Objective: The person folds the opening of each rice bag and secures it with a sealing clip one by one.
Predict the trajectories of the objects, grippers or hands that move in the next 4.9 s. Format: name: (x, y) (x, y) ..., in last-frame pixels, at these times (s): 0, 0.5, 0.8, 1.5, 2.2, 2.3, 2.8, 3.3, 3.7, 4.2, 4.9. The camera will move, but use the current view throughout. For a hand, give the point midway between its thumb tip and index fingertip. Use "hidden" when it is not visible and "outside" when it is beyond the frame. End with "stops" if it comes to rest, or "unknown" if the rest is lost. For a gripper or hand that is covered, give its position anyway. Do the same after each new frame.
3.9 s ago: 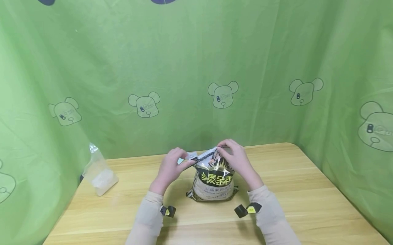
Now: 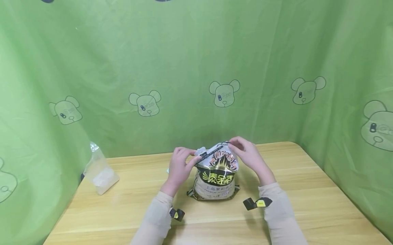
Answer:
left hand: (208, 154) (210, 154) (212, 153) (215, 153) (213, 152) (212, 152) (208, 152) (194, 146) (179, 142) (160, 140) (129, 143)

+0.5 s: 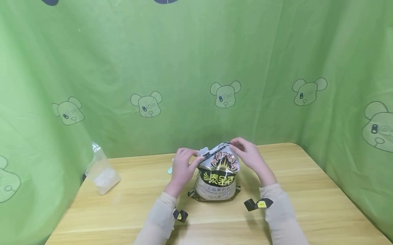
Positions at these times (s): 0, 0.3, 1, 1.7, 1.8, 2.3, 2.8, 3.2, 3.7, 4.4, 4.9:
left hand: (211, 154) (213, 154) (216, 153) (214, 153) (213, 153) (209, 152) (195, 147) (180, 143) (161, 140) (131, 143) (110, 150)

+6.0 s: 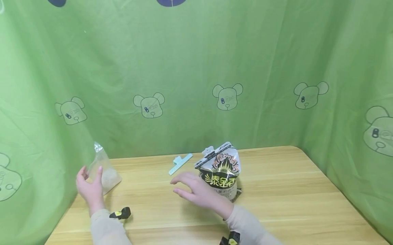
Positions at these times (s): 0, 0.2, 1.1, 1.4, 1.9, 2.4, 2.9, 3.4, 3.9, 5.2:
small clear rice bag: (107, 173) (107, 173) (105, 173) (105, 172) (106, 170) (113, 169) (119, 166) (127, 162) (135, 158) (151, 153)
left hand: (104, 164) (105, 166) (109, 170) (109, 170) (110, 170) (115, 167) (122, 163) (130, 158) (138, 154) (155, 148)
right hand: (183, 185) (178, 188) (166, 185) (162, 181) (156, 179) (154, 179) (158, 177) (158, 174) (160, 168) (166, 161)

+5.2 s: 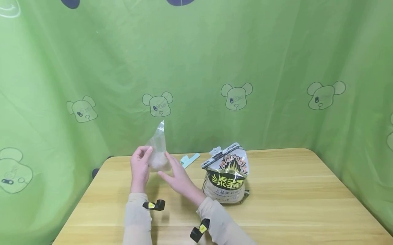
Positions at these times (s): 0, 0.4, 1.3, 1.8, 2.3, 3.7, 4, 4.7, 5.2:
small clear rice bag: (158, 153) (161, 152) (165, 162) (173, 170) (177, 178) (180, 181) stops
left hand: (162, 147) (165, 146) (169, 156) (176, 164) (181, 171) stops
right hand: (173, 160) (176, 159) (181, 169) (188, 178) (195, 186) (198, 186) (199, 181) (193, 161) (190, 160)

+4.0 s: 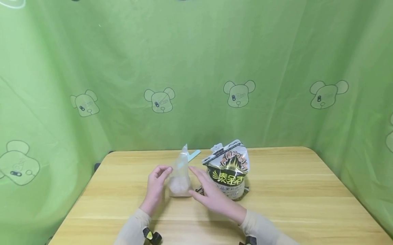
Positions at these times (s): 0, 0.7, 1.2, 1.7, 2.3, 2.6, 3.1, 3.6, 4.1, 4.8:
right hand: (199, 177) (194, 157) (191, 156) (191, 162) (191, 163) (192, 162) (193, 161) (191, 162) (192, 162) (192, 166)

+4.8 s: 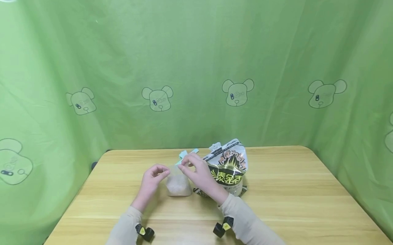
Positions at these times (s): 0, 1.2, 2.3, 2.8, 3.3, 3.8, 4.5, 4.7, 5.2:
left hand: (179, 170) (181, 171) (188, 168) (187, 169) (186, 171) (182, 173) (179, 174) stops

